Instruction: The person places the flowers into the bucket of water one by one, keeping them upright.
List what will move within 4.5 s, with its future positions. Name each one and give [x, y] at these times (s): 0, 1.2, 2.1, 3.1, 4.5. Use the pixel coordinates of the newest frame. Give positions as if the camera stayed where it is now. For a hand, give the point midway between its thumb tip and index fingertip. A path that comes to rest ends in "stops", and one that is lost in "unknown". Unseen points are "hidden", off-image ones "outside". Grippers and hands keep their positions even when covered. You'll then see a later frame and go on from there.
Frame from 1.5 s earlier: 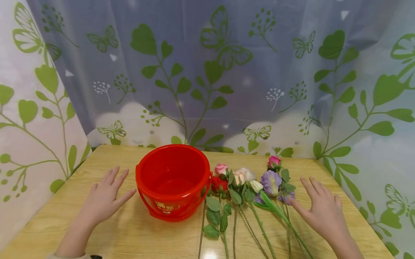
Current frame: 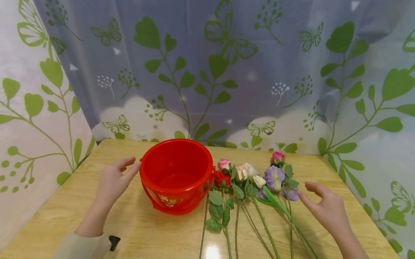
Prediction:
deep pink rose with leafy stem: [288, 178] [288, 178] [288, 179] [293, 171] [317, 148]
left hand: [142, 160] [151, 158] stops
right hand: [296, 184] [288, 193] [283, 199] [290, 193] [309, 180]

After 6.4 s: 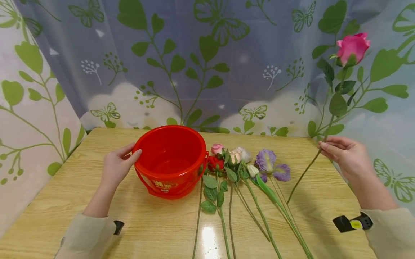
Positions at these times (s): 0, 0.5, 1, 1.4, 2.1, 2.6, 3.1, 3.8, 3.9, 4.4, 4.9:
deep pink rose with leafy stem: [337, 106] [326, 101] [311, 96] [300, 93] [284, 92] [281, 88] [282, 76] [286, 64] [287, 63] [280, 66] [257, 74]
right hand: [316, 142] [305, 138] [291, 133] [282, 131] [268, 129] [264, 125] [260, 117] [259, 100] [257, 99] [246, 98] [228, 108]

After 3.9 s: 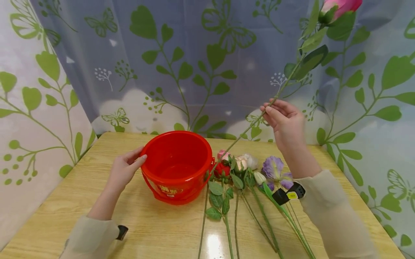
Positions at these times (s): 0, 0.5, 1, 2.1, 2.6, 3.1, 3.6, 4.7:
deep pink rose with leafy stem: [294, 70] [287, 73] [264, 81] [215, 104] [206, 106] [204, 110] [203, 111] [206, 112]
right hand: [264, 105] [253, 105] [234, 114] [203, 136] [200, 139] [198, 142] stops

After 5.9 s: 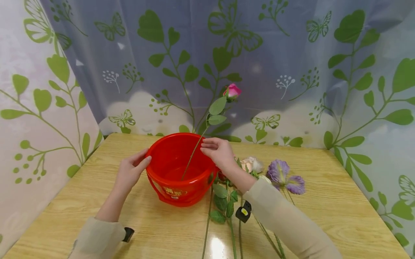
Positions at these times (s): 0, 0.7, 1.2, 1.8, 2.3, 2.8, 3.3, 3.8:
right hand: [202, 144] [217, 150] [231, 157] [251, 167] [263, 174] [271, 181] [283, 187] [291, 190]

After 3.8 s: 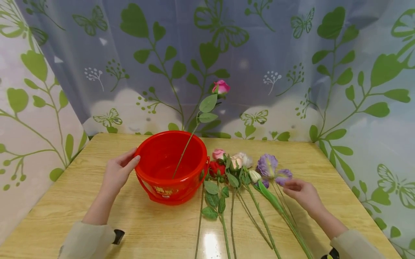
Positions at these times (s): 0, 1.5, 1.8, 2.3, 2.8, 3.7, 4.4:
purple iris with long stem: [272, 177] [271, 178] [271, 177] [272, 177] [276, 175] [299, 150] [321, 134]
right hand: [280, 183] [276, 188] [273, 188] [274, 188] [277, 185] [293, 162] [310, 147]

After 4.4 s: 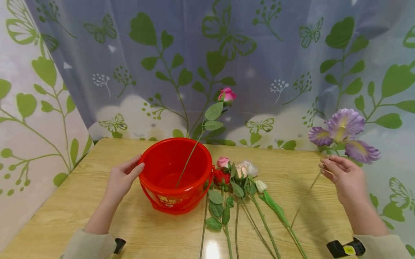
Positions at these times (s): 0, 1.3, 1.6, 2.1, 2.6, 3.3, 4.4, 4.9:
purple iris with long stem: [335, 148] [313, 138] [307, 135] [294, 132] [282, 130] [265, 129] [239, 129] [228, 132]
right hand: [319, 157] [295, 144] [288, 140] [275, 136] [264, 134] [249, 136] [226, 139] [218, 140]

